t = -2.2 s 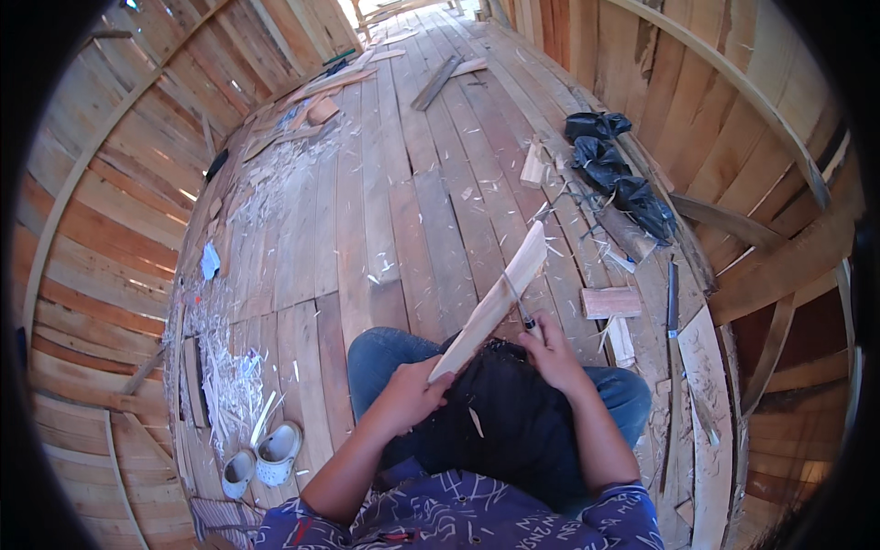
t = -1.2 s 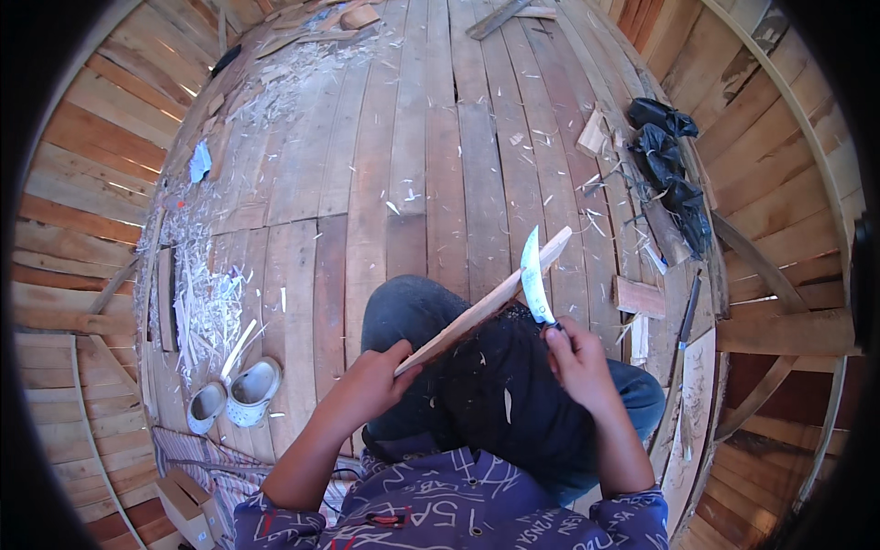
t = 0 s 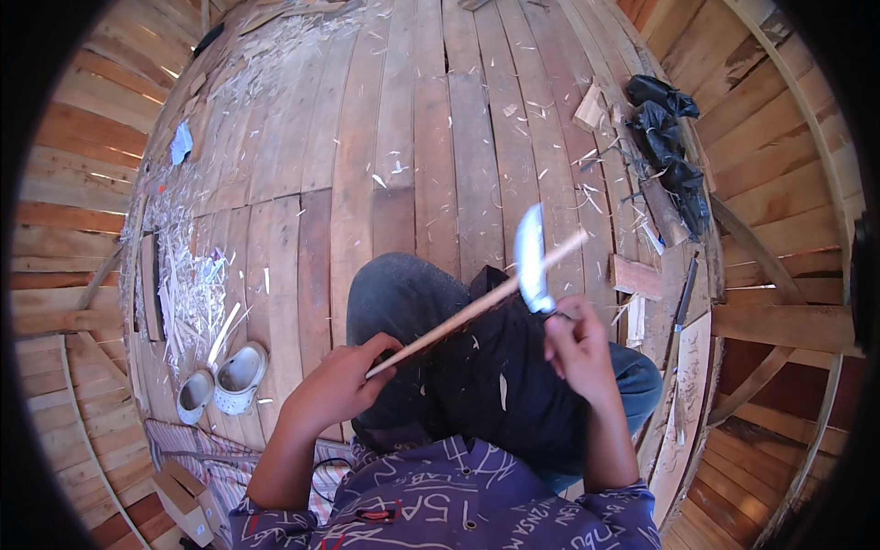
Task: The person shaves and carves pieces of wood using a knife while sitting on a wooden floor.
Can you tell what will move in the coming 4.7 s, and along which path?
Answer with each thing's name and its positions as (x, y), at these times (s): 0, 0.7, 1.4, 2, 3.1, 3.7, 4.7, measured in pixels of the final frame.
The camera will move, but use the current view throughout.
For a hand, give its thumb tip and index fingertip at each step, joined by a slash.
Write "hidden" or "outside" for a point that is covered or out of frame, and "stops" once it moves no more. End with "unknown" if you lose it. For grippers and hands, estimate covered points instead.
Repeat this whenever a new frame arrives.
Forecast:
curved-blade knife: (535, 285) (483, 347) (521, 309) (498, 350) (502, 330) (552, 296) (495, 341)
right hand: (549, 322)/(551, 322) (521, 360)/(527, 356) (528, 343)/(535, 343) (524, 379)/(524, 363) (527, 358)/(529, 349) (549, 341)/(549, 331) (524, 369)/(527, 359)

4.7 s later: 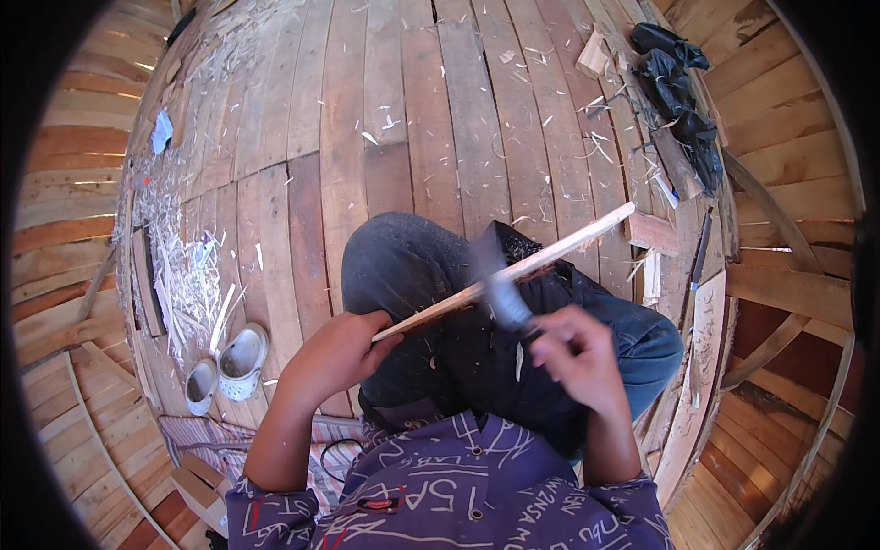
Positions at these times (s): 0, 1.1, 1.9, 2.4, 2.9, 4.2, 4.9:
curved-blade knife: (509, 305) (577, 250) (539, 274) (552, 268) (544, 274) (530, 323) (521, 289)
right hand: (542, 335)/(545, 324) (560, 314)/(562, 302) (555, 317)/(560, 301) (563, 313)/(569, 300) (559, 319)/(562, 306) (552, 364)/(554, 349) (537, 333)/(538, 321)

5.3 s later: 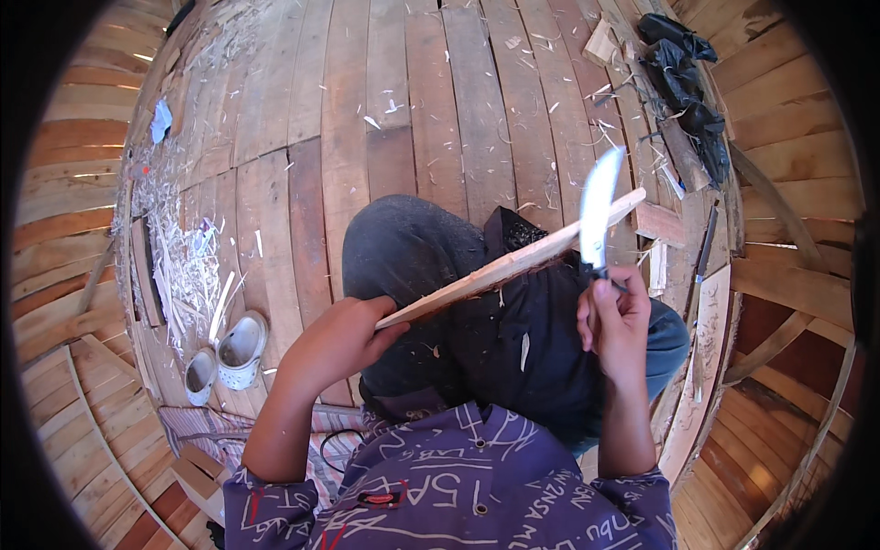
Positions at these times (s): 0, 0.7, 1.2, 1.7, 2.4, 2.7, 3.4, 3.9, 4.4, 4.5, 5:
curved-blade knife: (593, 243) (511, 289) (522, 274) (547, 251) (580, 236) (520, 270) (545, 241) (519, 261) (478, 311) (569, 236) (640, 239)
right hand: (590, 286)/(596, 278) (545, 321)/(548, 304) (556, 306)/(556, 297) (568, 290)/(571, 282) (582, 277)/(582, 267) (552, 306)/(557, 293) (555, 285)/(551, 265) (542, 303)/(537, 277) (515, 338)/(511, 328) (572, 281)/(557, 270) (622, 280)/(624, 262)

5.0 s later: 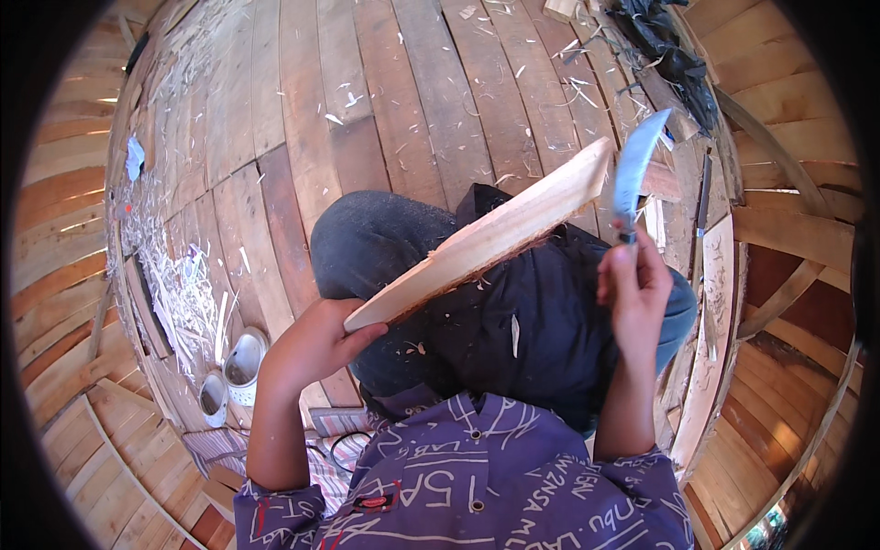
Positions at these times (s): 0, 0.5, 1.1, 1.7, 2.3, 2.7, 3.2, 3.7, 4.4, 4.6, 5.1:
flat wooden slat with bark edge: (484, 241) (472, 229) (455, 221) (465, 219) (467, 215) (468, 213) (475, 212) (455, 199) (450, 198) (448, 195) (440, 187)
curved-blade knife: (627, 201) (475, 228) (472, 220) (485, 216) (474, 223) (442, 236) (494, 202) (482, 213) (439, 221) (439, 218) (631, 105)
left hand: (383, 330)/(376, 322) (380, 329)/(369, 329) (383, 329)/(373, 329) (390, 324)/(381, 334) (388, 322)/(382, 331) (387, 321)/(380, 333) (390, 320)/(386, 331) (389, 318)/(386, 335) (398, 314)/(396, 330) stops
right hand: (612, 248)/(613, 228) (503, 265)/(514, 238) (492, 247)/(514, 242) (505, 247)/(529, 242) (486, 256)/(510, 267) (462, 269)/(492, 277) (525, 211)/(555, 214) (504, 240)/(538, 259) (452, 243)/(503, 253) (455, 240)/(507, 251) (634, 123)/(651, 162)

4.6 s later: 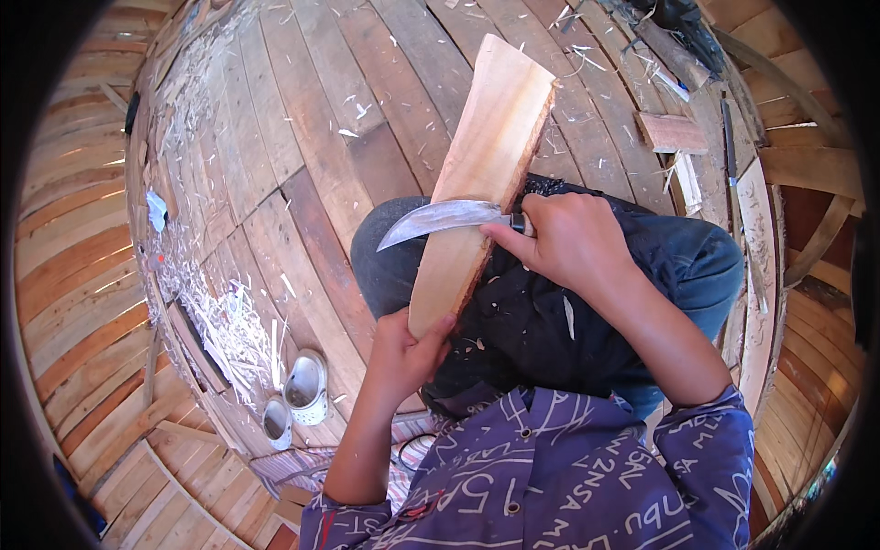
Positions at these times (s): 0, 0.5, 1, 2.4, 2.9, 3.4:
flat wooden slat with bark edge: (477, 190) (468, 183) (464, 190) hidden (449, 177) (439, 179)
curved-blade knife: (473, 214) (637, 63) (480, 170) (468, 213) (514, 120) (459, 151)
right hand: (493, 235)/(547, 236) (644, 81)/(670, 118) (493, 186)/(541, 176) (477, 229)/(538, 218) (524, 135)/(575, 152) (466, 166)/(521, 153)

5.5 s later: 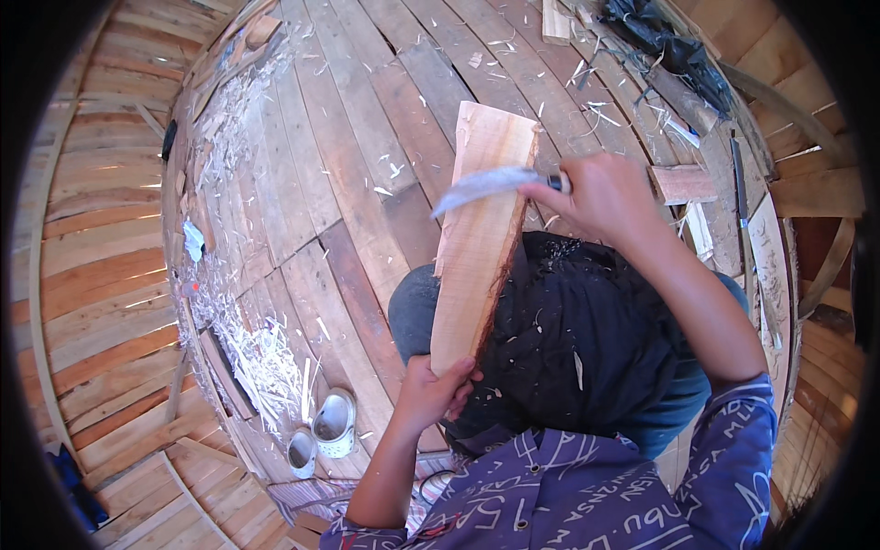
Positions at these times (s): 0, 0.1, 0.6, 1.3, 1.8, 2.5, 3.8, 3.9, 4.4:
flat wooden slat with bark edge: (478, 236) (478, 238) (483, 239) (486, 242) (478, 242) (468, 242) (500, 239) (508, 247) (532, 292)
curved-blade knife: (512, 179) (503, 166) (506, 136) (511, 130) (488, 194) (487, 131) (580, 198) (578, 208) (623, 236)
left hand: (471, 357)/(473, 378) (472, 357)/(474, 378) (468, 363)/(471, 383) (474, 357)/(475, 377) (471, 360)/(473, 380) (475, 354)/(476, 376) (475, 366)/(475, 382) (471, 374)/(468, 383) (447, 394)/(436, 386)
right hand: (521, 195)/(578, 192) (511, 181)/(566, 178) (510, 142)/(557, 137) (512, 137)/(563, 134) (497, 195)/(558, 185) (488, 152)/(549, 144) (597, 228)/(607, 231) (589, 246)/(599, 241) (642, 278)/(625, 282)

